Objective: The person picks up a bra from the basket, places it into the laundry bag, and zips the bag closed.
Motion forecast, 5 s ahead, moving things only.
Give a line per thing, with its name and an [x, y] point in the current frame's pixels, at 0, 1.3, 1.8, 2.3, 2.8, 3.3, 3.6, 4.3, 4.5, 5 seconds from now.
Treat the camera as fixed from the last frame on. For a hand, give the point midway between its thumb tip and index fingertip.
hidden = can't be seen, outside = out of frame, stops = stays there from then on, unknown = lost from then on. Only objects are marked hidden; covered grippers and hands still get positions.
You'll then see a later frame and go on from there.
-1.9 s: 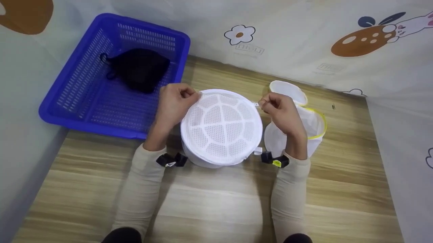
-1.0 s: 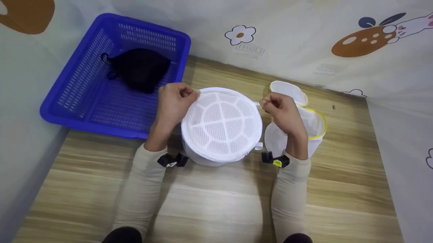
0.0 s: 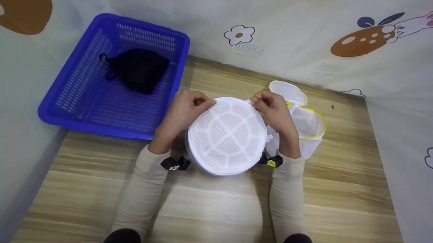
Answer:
white round mesh laundry bag: [226, 136] [226, 135] [226, 135] [224, 133] [223, 133] [222, 130] [221, 129] [221, 129] [222, 131] [224, 137]
left hand: [211, 105] [207, 103] [207, 103] [204, 101] [202, 100] [200, 99] [198, 98] [200, 97] [203, 98] [210, 105]
right hand: [251, 104] [257, 106] [257, 106] [258, 106] [258, 106] [259, 106] [259, 107] [257, 105] [256, 105] [252, 105]

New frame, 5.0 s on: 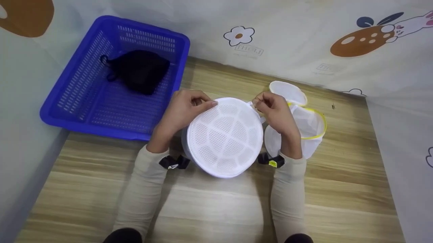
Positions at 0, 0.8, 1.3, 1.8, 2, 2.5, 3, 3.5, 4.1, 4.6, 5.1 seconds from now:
white round mesh laundry bag: [224, 137] [222, 139] [221, 137] [220, 136] [219, 135] [218, 133] [218, 133] [217, 131] [220, 132] [222, 138] [221, 140]
left hand: [211, 105] [206, 106] [204, 104] [202, 103] [201, 102] [200, 101] [198, 101] [195, 99] [202, 100] [208, 108] [208, 111]

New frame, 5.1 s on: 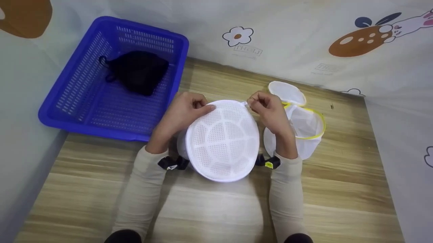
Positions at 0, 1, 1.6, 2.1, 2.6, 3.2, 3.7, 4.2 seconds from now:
white round mesh laundry bag: [221, 140] [217, 135] [218, 130] [220, 129] [223, 115] [226, 84] [224, 71] [225, 72]
yellow-trimmed mesh laundry bag: [300, 130] [300, 130] [300, 130] [300, 130] [300, 130] [300, 130] [300, 130] [291, 136]
left hand: [208, 111] [204, 103] [203, 100] [203, 97] [189, 90] [142, 69] [123, 68] [120, 79]
right hand: [247, 106] [246, 106] [256, 127] [247, 144] [249, 123] [249, 95] [242, 82] [274, 92]

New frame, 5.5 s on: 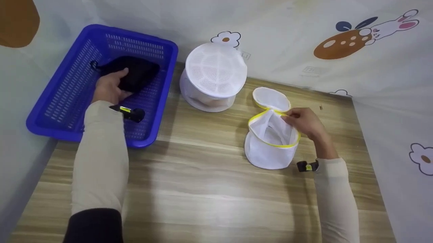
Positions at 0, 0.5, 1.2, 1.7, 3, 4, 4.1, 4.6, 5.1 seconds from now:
yellow-trimmed mesh laundry bag: [273, 136] [249, 142] [247, 136] [245, 131] [241, 132] [244, 143] [244, 143] [248, 131] [249, 130]
black bra: [133, 73] [133, 73] [134, 71] [128, 68] [199, 78] [243, 122] [245, 125] [253, 128] [254, 126]
left hand: [120, 74] [121, 71] [113, 74] [110, 68] [183, 88] [228, 134] [228, 137] [232, 139] [239, 139]
right hand: [281, 120] [260, 125] [260, 113] [260, 109] [256, 109] [258, 108] [258, 108] [262, 106] [268, 106]

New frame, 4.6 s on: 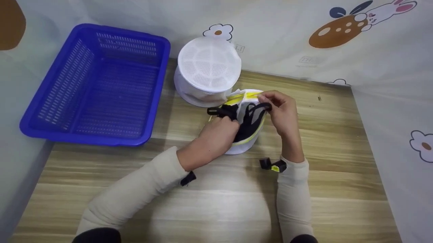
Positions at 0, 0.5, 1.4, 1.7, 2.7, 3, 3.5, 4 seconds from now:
yellow-trimmed mesh laundry bag: [244, 125] [244, 124] [240, 119] [246, 125] [253, 121] [250, 121] [255, 120] [255, 120]
black bra: [246, 122] [249, 119] [239, 121] [254, 129] [261, 130] [254, 128] stops
left hand: [228, 133] [235, 133] [235, 137] [240, 129] [250, 129] [223, 128] [232, 129] [232, 123]
right hand: [256, 99] [262, 99] [258, 102] [256, 104] [267, 101] [268, 100] [276, 98] [276, 101]

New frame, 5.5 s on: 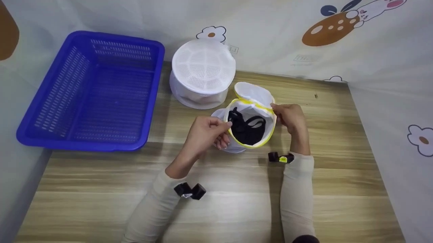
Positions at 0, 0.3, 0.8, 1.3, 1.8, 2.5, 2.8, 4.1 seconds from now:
yellow-trimmed mesh laundry bag: [249, 122] [249, 123] [247, 124] [247, 124] [245, 125] [249, 126] [249, 125] [251, 131]
left hand: [227, 131] [226, 130] [223, 128] [217, 125] [214, 120] [226, 127] stops
right hand: [269, 110] [275, 101] [290, 92] [290, 100] [283, 110] [279, 115] [277, 115] [255, 113]

